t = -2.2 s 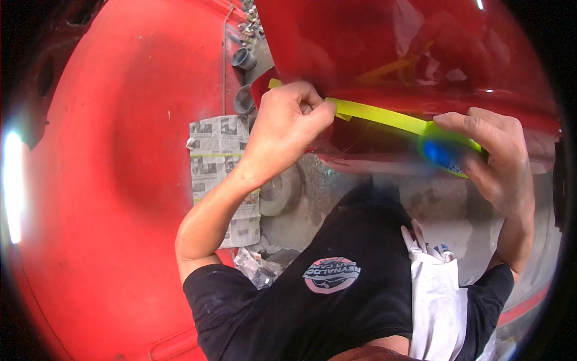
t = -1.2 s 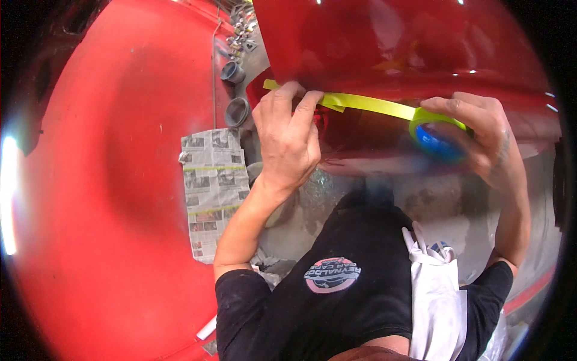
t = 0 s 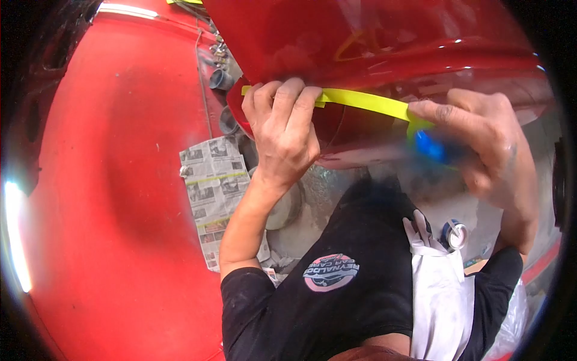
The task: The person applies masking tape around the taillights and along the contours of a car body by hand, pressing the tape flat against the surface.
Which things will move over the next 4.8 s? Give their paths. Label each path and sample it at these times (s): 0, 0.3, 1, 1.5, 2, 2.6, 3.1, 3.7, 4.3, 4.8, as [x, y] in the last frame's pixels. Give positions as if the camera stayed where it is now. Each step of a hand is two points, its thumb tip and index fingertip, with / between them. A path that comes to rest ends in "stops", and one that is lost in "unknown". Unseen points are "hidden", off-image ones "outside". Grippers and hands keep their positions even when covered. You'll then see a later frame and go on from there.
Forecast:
roll of yellow masking tape with blue core: [437, 141] [443, 149] [429, 143] [436, 142] [433, 133] [427, 137] [418, 133] [412, 135] [406, 137] [399, 150]
left hand: [305, 112]/[315, 89] [310, 116]/[320, 94] [298, 98]/[315, 69] [302, 90]/[321, 62] [283, 75]/[298, 50] [309, 67]/[312, 57] [307, 66]/[307, 52] [303, 61]/[302, 52] [300, 74]/[309, 57] [312, 105]/[330, 74]
right hand: [446, 143]/[421, 106] [453, 145]/[423, 117] [426, 141]/[408, 113] [430, 142]/[412, 106] [432, 135]/[415, 101] [423, 143]/[408, 111] [415, 139]/[401, 111] unknown

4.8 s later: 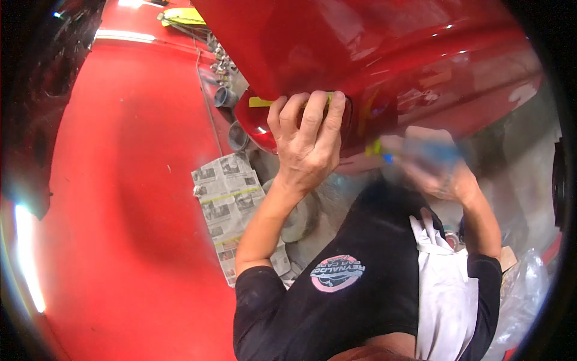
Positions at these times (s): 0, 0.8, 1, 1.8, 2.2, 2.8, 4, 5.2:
roll of yellow masking tape with blue core: [402, 155] [428, 171] [420, 162] [399, 159] [395, 157] [392, 153] [368, 162] [355, 148]
left hand: [325, 124]/[338, 97] [347, 143]/[349, 142] [340, 126]/[338, 127] [333, 118]/[329, 120] [315, 110]/[297, 106] [286, 125]/[296, 101] [321, 97]/[345, 90] [305, 74]/[344, 70]
right hand: [404, 161]/[388, 140] [420, 170]/[414, 149] [418, 166]/[411, 144] [396, 159]/[387, 142] [392, 158]/[382, 140] [390, 154]/[380, 134] [371, 164]/[372, 143] [348, 158]/[353, 129]

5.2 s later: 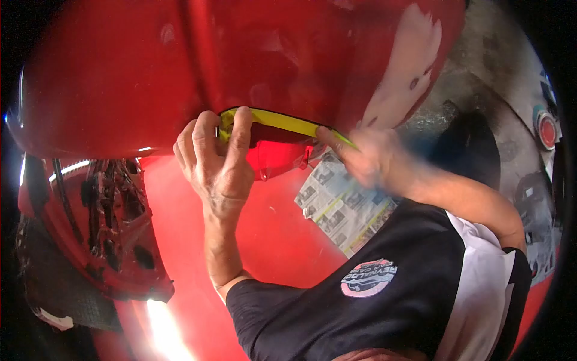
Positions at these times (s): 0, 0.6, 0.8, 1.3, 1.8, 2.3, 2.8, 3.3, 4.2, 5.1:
roll of yellow masking tape with blue core: [344, 144] [338, 138] [339, 139] [360, 146] [359, 141] [372, 154] [379, 144] [381, 140] [403, 156] [381, 147]
left hand: [229, 141]/[244, 111] [268, 135]/[270, 116] [270, 137]/[275, 115] [277, 135]/[282, 111] [304, 142]/[309, 117] [324, 144]/[331, 123] [338, 135]/[349, 117] [352, 136]/[362, 119] [354, 131]/[368, 118] [355, 131]/[368, 123]
right hand: [347, 158]/[326, 130] [342, 152]/[320, 122] [345, 157]/[321, 125] [362, 159]/[348, 132] [358, 154]/[343, 126] [376, 176]/[364, 158] [376, 157]/[370, 133] [374, 154]/[372, 127] [405, 162]/[404, 147] [381, 160]/[376, 140]

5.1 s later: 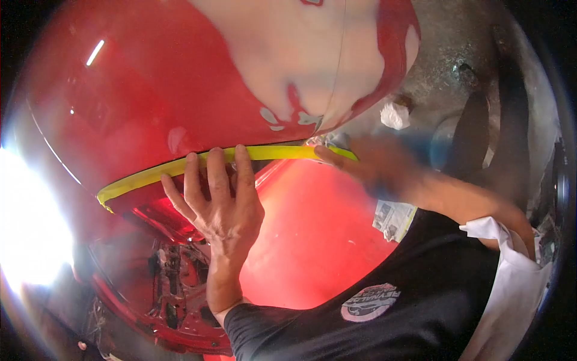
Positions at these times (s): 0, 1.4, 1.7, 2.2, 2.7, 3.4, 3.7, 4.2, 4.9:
roll of yellow masking tape with blue core: [341, 152] [360, 149] [348, 148] [346, 149] [349, 153] [455, 157] [500, 173] [508, 162] [528, 148]
left hand: [232, 172]/[238, 152] [282, 170]/[288, 144] [275, 173]/[280, 147] [301, 170]/[306, 148] [305, 168]/[320, 144] [333, 186]/[337, 160] [335, 219]/[325, 203] [132, 219]/[90, 225] [125, 270]/[104, 271]
right hand: [356, 170]/[321, 148] [369, 174]/[349, 147] [357, 169]/[337, 142] [354, 171]/[334, 142] [353, 174]/[332, 146] [460, 155]/[455, 133] [507, 171]/[512, 143] [515, 161]/[513, 113] [527, 173]/[516, 103]

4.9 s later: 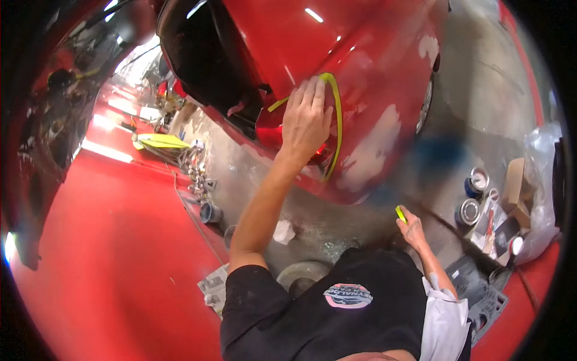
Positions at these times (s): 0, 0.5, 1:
roll of yellow masking tape with blue core: [401, 215] [416, 212] [426, 228]
left hand: [328, 106]/[320, 81] [301, 114]/[288, 102] [426, 304]/[439, 300]
right hand: [400, 220]/[402, 204] [413, 218]/[417, 203] [423, 231]/[425, 222]

